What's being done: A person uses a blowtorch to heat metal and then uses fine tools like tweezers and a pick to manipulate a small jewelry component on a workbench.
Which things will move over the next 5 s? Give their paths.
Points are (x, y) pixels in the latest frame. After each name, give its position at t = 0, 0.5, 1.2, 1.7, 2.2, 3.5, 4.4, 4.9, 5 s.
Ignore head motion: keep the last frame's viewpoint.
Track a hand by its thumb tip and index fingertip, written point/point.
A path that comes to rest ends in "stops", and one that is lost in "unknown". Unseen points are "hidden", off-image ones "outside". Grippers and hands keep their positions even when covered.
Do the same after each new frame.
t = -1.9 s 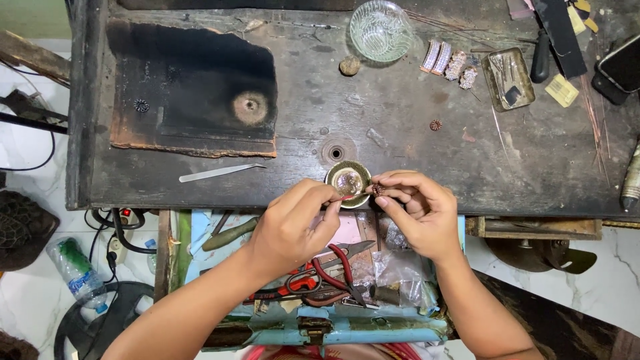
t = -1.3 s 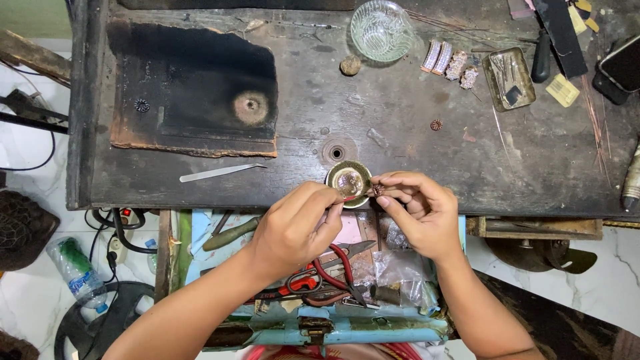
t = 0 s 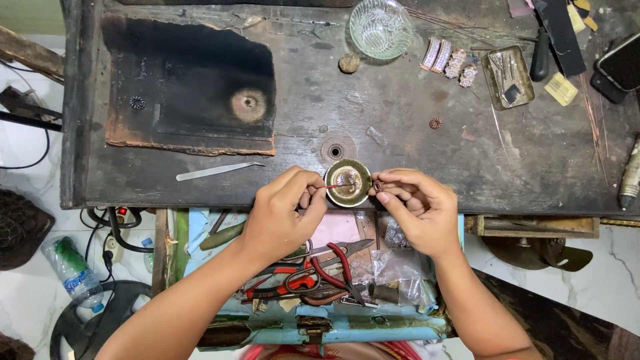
thin red-handled pick: (335, 186) (337, 189) (347, 196) (347, 197) (348, 195) (338, 190) (348, 195) stops
left hand: (319, 190)/(323, 192) (321, 191)/(322, 193) (335, 200)/(339, 200) (334, 199)/(338, 199) (334, 197)/(338, 197) (321, 192)/(325, 194) (334, 197)/(336, 197) (336, 198)/(340, 198) (337, 199)/(341, 201)

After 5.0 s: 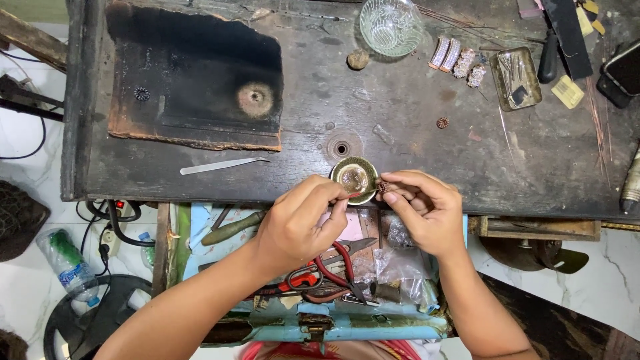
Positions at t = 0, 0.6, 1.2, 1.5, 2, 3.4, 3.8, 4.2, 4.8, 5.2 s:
thin red-handled pick: (358, 194) (343, 183) (345, 188) (353, 193) (357, 193) (342, 186) (344, 187) (350, 193) (358, 192) (360, 194)
left hand: (345, 196)/(350, 199) (327, 186)/(329, 188) (331, 192)/(333, 193) (339, 196)/(342, 198) (343, 194)/(346, 196) (327, 189)/(327, 194) (331, 191)/(332, 194) (338, 194)/(340, 198) (344, 196)/(348, 199) (347, 198)/(351, 199)

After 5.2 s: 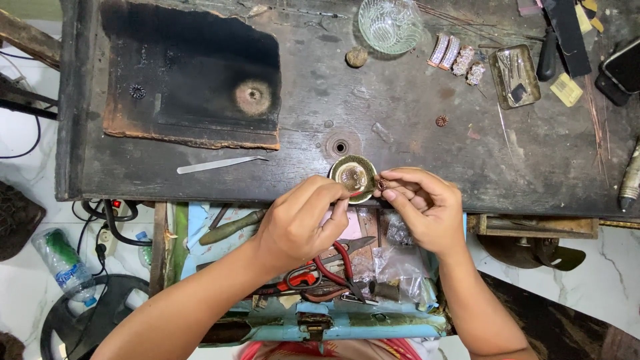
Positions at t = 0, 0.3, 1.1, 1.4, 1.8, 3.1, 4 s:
thin red-handled pick: (359, 193) (339, 184) (344, 189) (354, 191) (356, 190) (356, 191) (385, 136)
left hand: (346, 197)/(350, 198) (321, 188)/(323, 191) (332, 192)/(334, 195) (339, 195)/(343, 196) (341, 195)/(343, 195) (340, 195)/(341, 195) (351, 245)/(347, 238)
right hand: (386, 191)/(387, 176) (385, 190)/(386, 175) (385, 191)/(387, 175) (384, 191)/(385, 176) (384, 192)/(384, 177) (388, 190)/(385, 177) (316, 128)/(316, 115)

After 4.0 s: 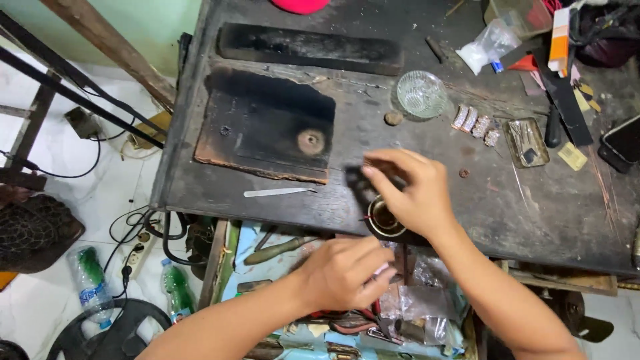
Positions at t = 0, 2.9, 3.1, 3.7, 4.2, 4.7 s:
metal blowtorch with black angled nozzle: (181, 65) (181, 65) (181, 65) (171, 103) (46, 287) (324, 222)
green lighter: hidden (269, 236) (269, 236) (269, 236) (269, 236) (283, 244)
blue-lined wooden tool drawer: (342, 292) (355, 266) stops
right hand: (367, 169)/(366, 159) (355, 293)/(353, 278) (354, 296)/(352, 278) (360, 290)/(361, 277) (207, 331)/(207, 309) (331, 278)/(311, 269)

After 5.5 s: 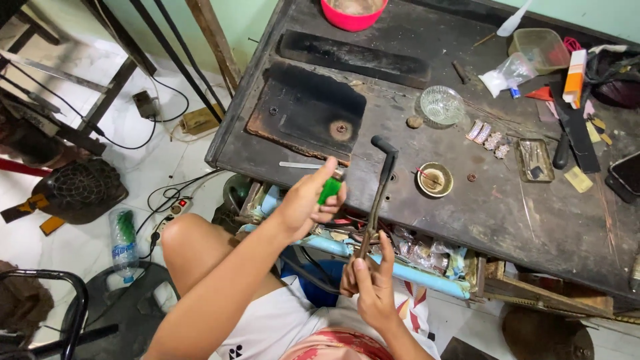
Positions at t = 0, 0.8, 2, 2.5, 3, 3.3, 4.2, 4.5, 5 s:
metal blowtorch with black angled nozzle: (377, 208) (369, 204) (340, 168) (319, 165) (326, 161) (323, 156) stops
green lighter: (331, 188) (354, 184) (298, 203) stops
left hand: (335, 160)/(342, 199) (354, 163)/(365, 179) (309, 218)/(306, 194) (299, 214)/(297, 191) (308, 213)/(309, 190) (305, 207)/(305, 185) (303, 210)/(303, 184) (300, 208)/(298, 184) (303, 205)/(305, 182)
right hand: (358, 265)/(381, 234) (348, 261)/(373, 225) (292, 314)/(269, 288) (299, 328)/(280, 275) (391, 209)/(392, 207) (386, 211)/(388, 211) stops

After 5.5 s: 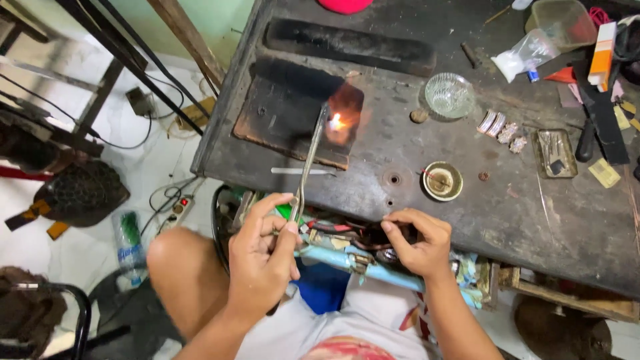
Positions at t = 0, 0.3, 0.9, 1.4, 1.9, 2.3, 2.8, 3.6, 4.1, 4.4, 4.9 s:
metal blowtorch with black angled nozzle: (305, 176) (304, 180) (332, 186) (294, 165) (292, 178) (306, 191) (322, 199) (307, 179) (303, 190) (312, 195) (327, 194)
left hand: (290, 225)/(292, 199) (291, 232)/(293, 202) (310, 231)/(324, 202) (277, 197)/(285, 167) (279, 230)/(279, 201) (292, 245)/(292, 218) (306, 246)/(312, 224) (294, 221)/(296, 194) (287, 239)/(290, 214) (295, 246)/(300, 221) (308, 238)/(319, 211)
right hand: (386, 220)/(389, 223) (386, 221)/(389, 224) (387, 222)/(389, 223) (385, 219)/(385, 222) (386, 225)/(386, 226) (285, 352)/(262, 306) (288, 353)/(271, 304) (321, 321)/(309, 260) (403, 226)/(406, 215) (399, 226)/(403, 216) (398, 226)/(401, 218)

